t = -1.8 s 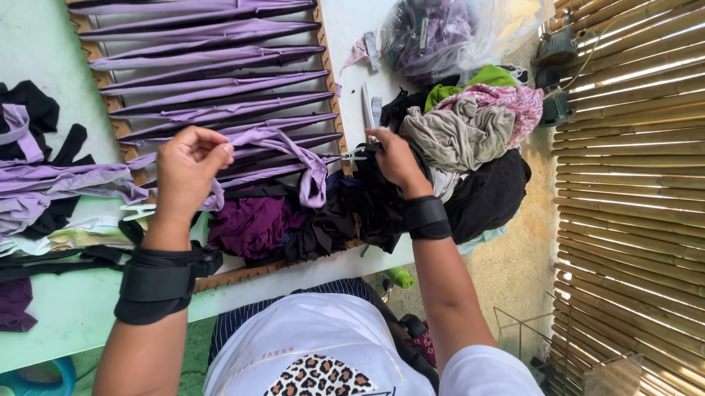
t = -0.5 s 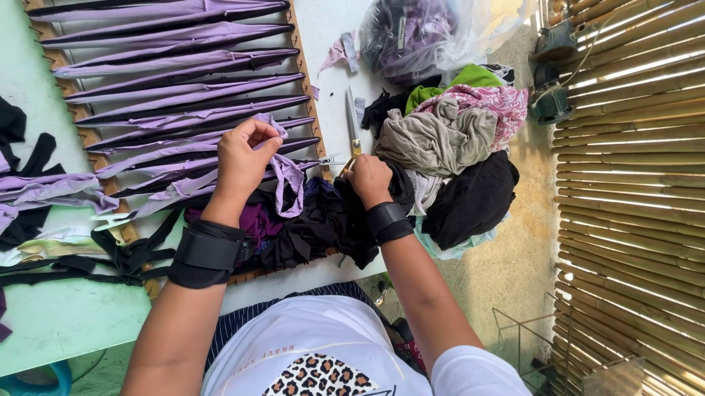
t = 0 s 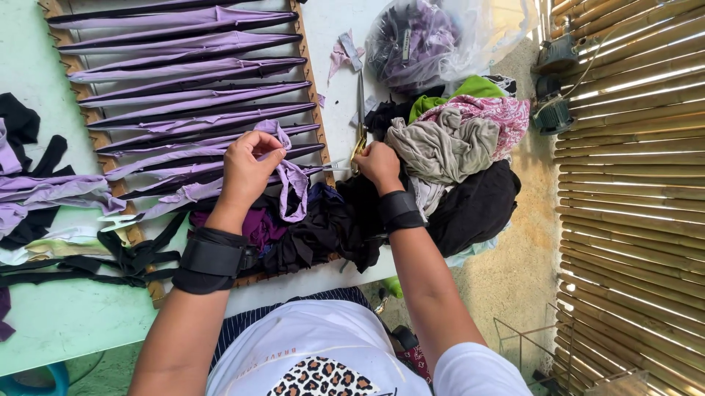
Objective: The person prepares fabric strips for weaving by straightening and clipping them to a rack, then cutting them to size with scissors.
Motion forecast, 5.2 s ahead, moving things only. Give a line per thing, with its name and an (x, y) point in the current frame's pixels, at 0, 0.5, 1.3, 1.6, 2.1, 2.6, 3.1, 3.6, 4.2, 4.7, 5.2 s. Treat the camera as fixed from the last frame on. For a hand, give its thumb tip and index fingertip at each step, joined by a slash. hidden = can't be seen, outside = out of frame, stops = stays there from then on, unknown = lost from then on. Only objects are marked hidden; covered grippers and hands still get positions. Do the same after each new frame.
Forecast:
gold-handled scissors: (361, 126) (363, 137) (299, 172) (298, 172) (301, 174) (306, 172) (320, 139) (308, 123) (303, 173) (299, 170) (356, 149)
left hand: (283, 152)/(279, 149) (276, 141)/(271, 139) (274, 151)/(271, 146) (274, 155)/(266, 152) (275, 155)/(254, 146) (274, 154)/(258, 147) (275, 159)/(290, 147) (282, 168)/(297, 146) (279, 146)/(274, 141) (284, 148)/(281, 143) (267, 151)/(257, 147)
right hand: (356, 157)/(366, 159) (366, 168)/(373, 146) (313, 218)/(312, 175) (312, 218)/(311, 175) (316, 216)/(310, 181) (318, 212)/(315, 182) (302, 179)/(312, 144) (288, 162)/(302, 128) (304, 213)/(311, 179) (301, 210)/(306, 181) (345, 177)/(362, 153)

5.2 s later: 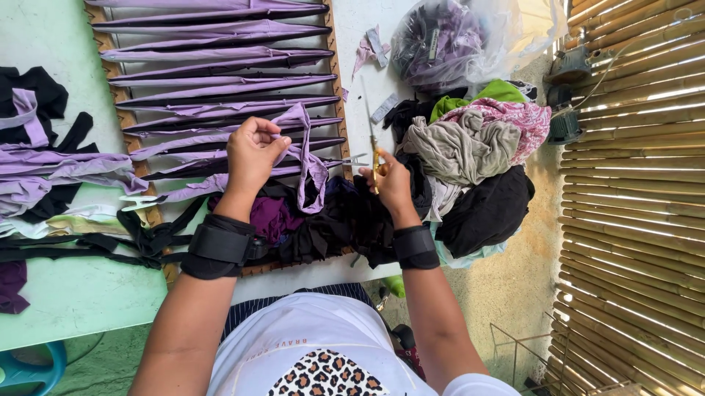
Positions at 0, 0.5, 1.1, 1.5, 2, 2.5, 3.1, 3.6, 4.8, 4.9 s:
gold-handled scissors: (373, 143) (379, 123) (386, 123) stops
purple and navy fabric bundle: (270, 217) (270, 217) (263, 244) (237, 257) (218, 286) (218, 261) (253, 273) (354, 262) outside outside
left hand: (288, 137)/(279, 132) (246, 180)/(233, 171) (268, 242)/(248, 204) (235, 239)/(235, 221) (255, 265)/(266, 248) (238, 254)/(222, 218) (230, 242)/(228, 208) (269, 236)/(264, 208) (90, 161)/(77, 126) (47, 146)/(29, 111)
right hand: (360, 170)/(378, 148) (373, 161)/(382, 130) (308, 269)/(310, 217) (347, 240)/(344, 214) (258, 290)/(248, 226) (254, 243)/(238, 213) (321, 242)/(319, 217) (399, 235)/(412, 206) (262, 216)/(256, 194) (288, 200)/(292, 197)

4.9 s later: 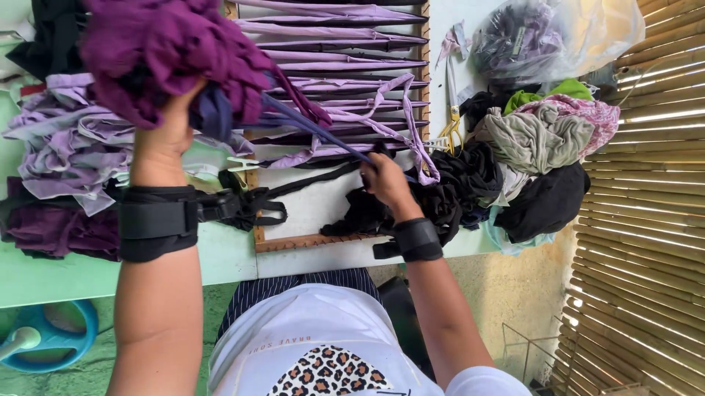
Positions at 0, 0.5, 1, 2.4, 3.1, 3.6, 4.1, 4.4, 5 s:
purple and navy fabric bundle: (176, 57) (145, 42) (232, 78) (251, 82) (236, 82) (308, 110) (364, 120) (343, 120) (144, 60)
left hand: (203, 78)/(186, 46) (185, 63)/(166, 37) (245, 100)/(239, 69) (256, 101)/(264, 87) (243, 100)/(243, 77) (317, 128)/(317, 101) (365, 158)/(372, 118) (357, 158)/(364, 125) (111, 45)/(108, 28)
right hand: (365, 169)/(367, 167) (382, 184)/(384, 182) (335, 191)/(333, 182) (365, 143)/(377, 146) (438, 180)/(443, 177) (461, 174)/(467, 168) (428, 155)/(431, 143) (373, 158)/(368, 138) (428, 181)/(432, 181)

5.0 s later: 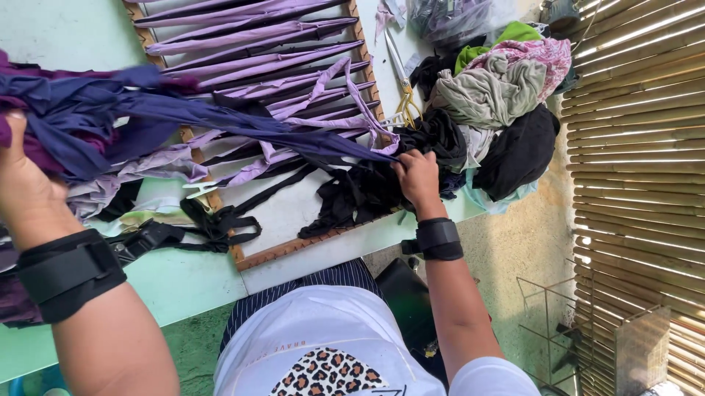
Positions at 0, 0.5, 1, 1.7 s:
purple and navy fabric bundle: (66, 119) (127, 150) (108, 126) (32, 106)
left hand: (24, 114)/(18, 96) (174, 169)/(145, 129) (151, 127)/(153, 114) (93, 121)/(41, 114)
right hand: (394, 166)/(399, 165) (140, 154)/(137, 141) (207, 167)/(203, 109) (364, 161)/(371, 161)

